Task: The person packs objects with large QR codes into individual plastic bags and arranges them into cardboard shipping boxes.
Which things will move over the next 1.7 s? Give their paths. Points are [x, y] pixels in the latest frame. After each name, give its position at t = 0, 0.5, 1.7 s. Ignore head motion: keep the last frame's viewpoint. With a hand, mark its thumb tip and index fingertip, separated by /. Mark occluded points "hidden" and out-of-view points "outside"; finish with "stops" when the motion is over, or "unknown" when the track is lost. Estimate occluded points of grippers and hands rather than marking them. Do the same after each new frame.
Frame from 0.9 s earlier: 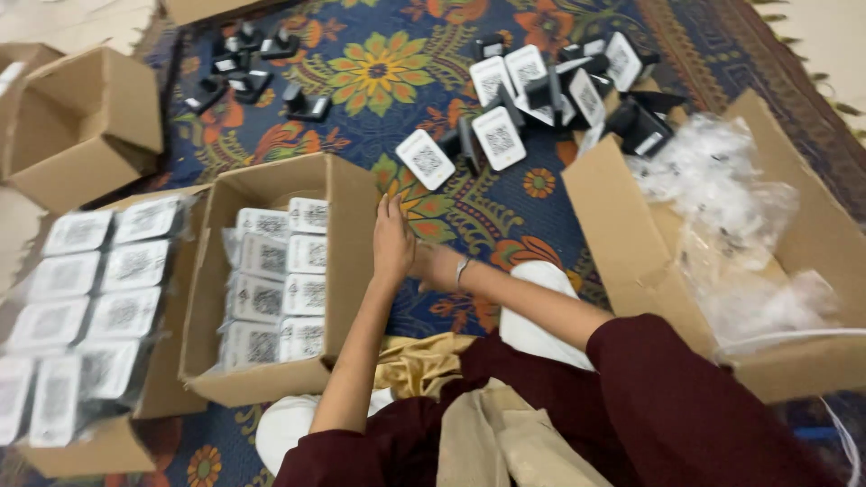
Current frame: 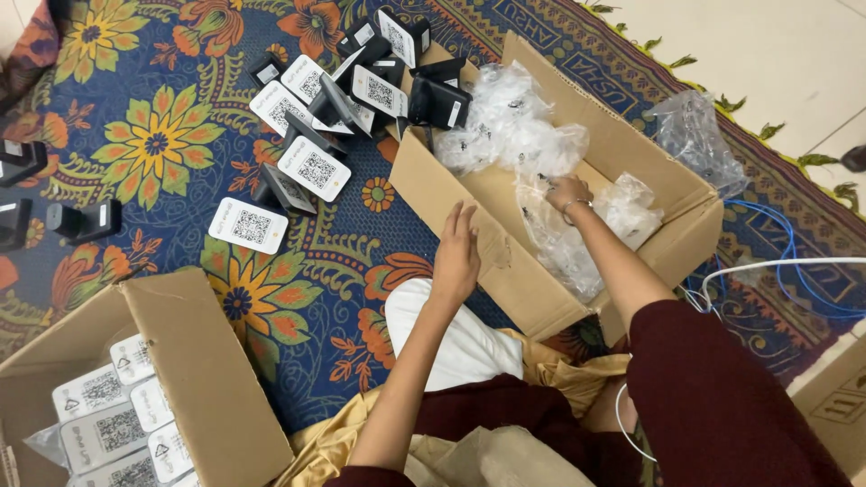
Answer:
clear plastic bag: [544, 203] [409, 221] [250, 400]
left hand: [474, 231]/[474, 206] [348, 300]/[342, 282] [225, 416]/[237, 399]
right hand: [547, 194]/[550, 178] [408, 266]/[416, 251] [249, 406]/[236, 381]

